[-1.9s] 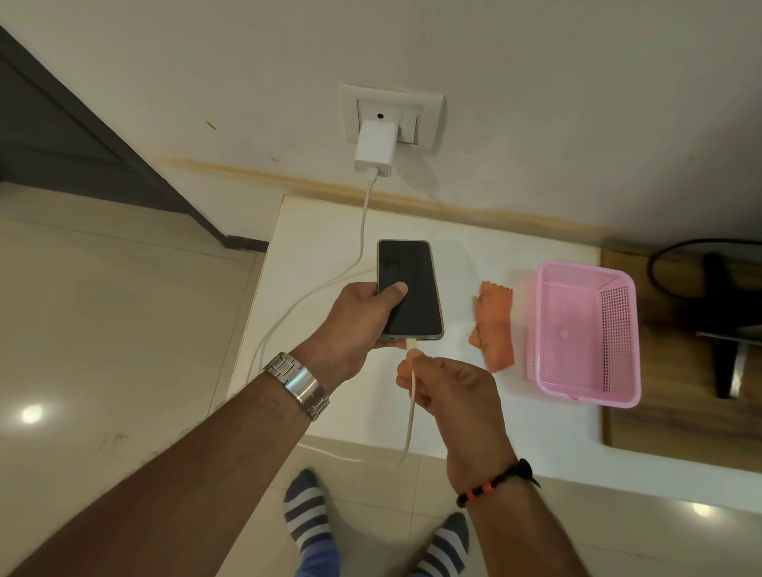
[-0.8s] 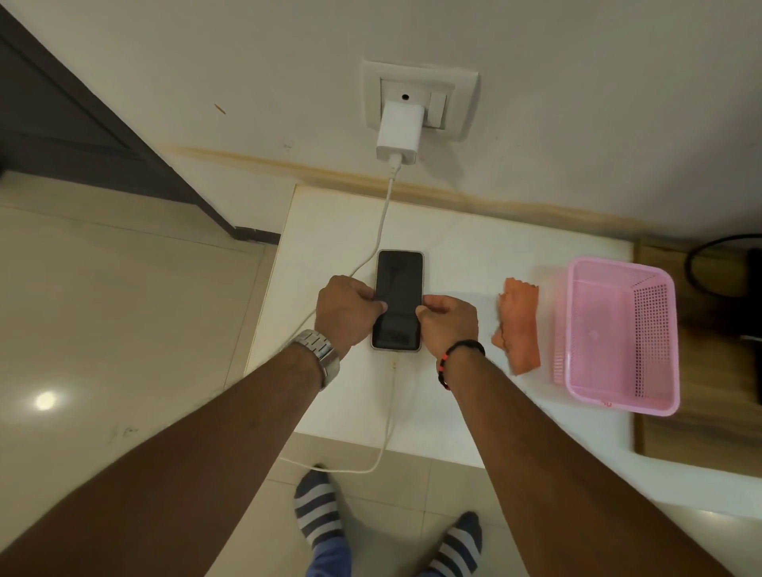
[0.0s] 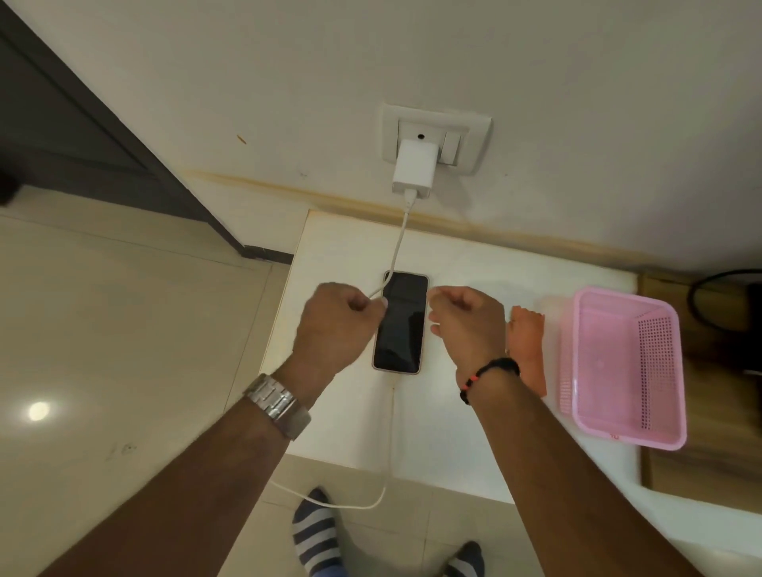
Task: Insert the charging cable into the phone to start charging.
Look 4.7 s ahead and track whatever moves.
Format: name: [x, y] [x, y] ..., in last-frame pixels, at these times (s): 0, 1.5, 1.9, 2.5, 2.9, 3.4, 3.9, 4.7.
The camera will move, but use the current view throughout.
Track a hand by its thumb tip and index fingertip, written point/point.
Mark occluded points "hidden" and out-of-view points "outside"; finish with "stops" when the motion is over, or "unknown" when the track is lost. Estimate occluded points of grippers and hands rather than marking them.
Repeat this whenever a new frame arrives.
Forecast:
left hand: [381, 299]/[370, 326] [393, 142]/[403, 187] [348, 151]/[379, 165] [352, 158]/[384, 167] [323, 235]/[349, 248] [315, 289]/[327, 294] [321, 299]/[333, 300] [320, 303]/[329, 303]
right hand: [433, 293]/[432, 293] [421, 199]/[419, 213] [490, 179]/[458, 176] [491, 168]/[456, 164] [449, 296]/[437, 296] [455, 335]/[448, 336] [457, 336]/[450, 339] [462, 339]/[454, 340]

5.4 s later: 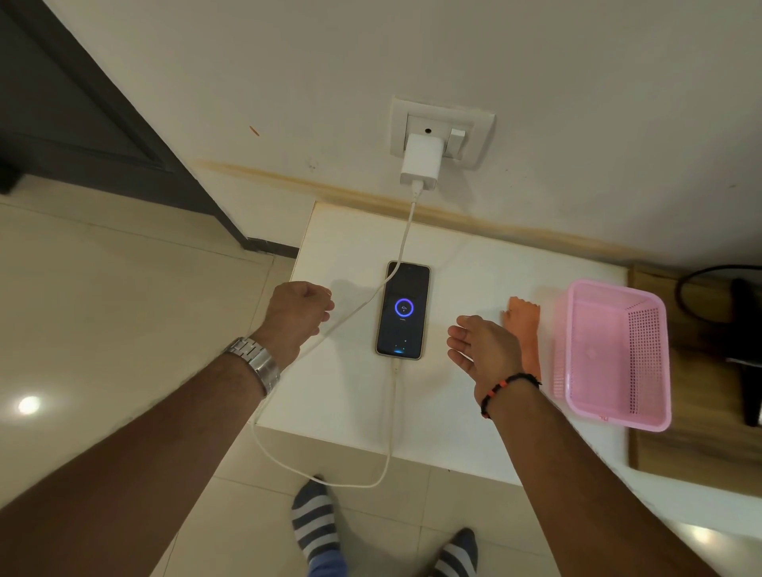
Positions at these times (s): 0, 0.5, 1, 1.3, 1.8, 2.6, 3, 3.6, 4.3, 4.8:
white charging cable: [298, 357] [333, 327] [335, 317] [297, 298] [256, 227] [277, 261] [280, 265] [276, 310] stops
left hand: [323, 297]/[330, 299] [334, 338]/[326, 329] [321, 337]/[317, 337] [315, 297]/[309, 301] [296, 211]/[282, 216] [303, 220]/[311, 217] [291, 228]/[296, 226] [277, 291]/[280, 295] [377, 360]/[369, 335] [389, 355]/[375, 336]
right hand: [464, 321]/[456, 323] [457, 291]/[454, 294] [396, 279]/[391, 258] [389, 262]/[384, 261] [422, 241]/[416, 233] [402, 232]/[392, 214] [392, 234]/[383, 212] [353, 423]/[345, 417] [384, 378]/[386, 395] [389, 379]/[387, 392]

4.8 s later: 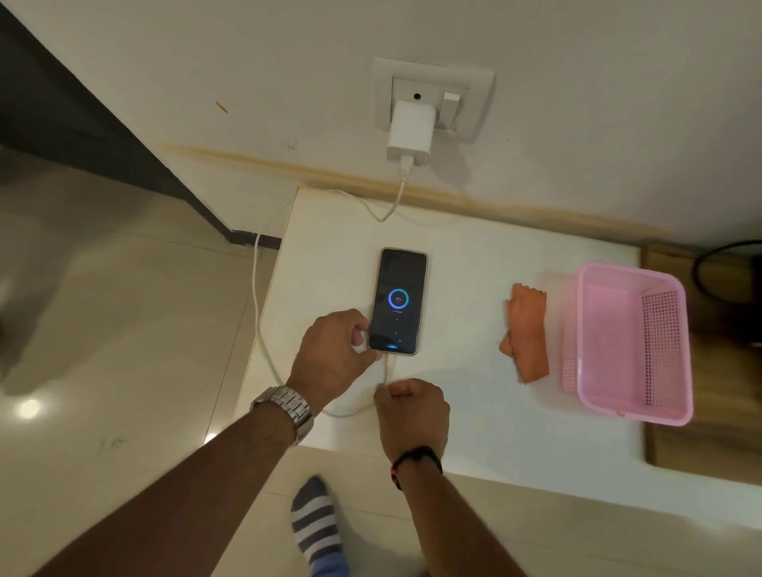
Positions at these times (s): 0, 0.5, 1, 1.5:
white charging cable: [256, 307] [264, 286] stops
left hand: [382, 354]/[366, 333] [428, 328]/[426, 336] [528, 303]/[524, 272] [530, 311]/[529, 306]
right hand: [383, 381]/[381, 394] [478, 379]/[482, 377] [526, 362]/[526, 370] [526, 353]/[518, 367]

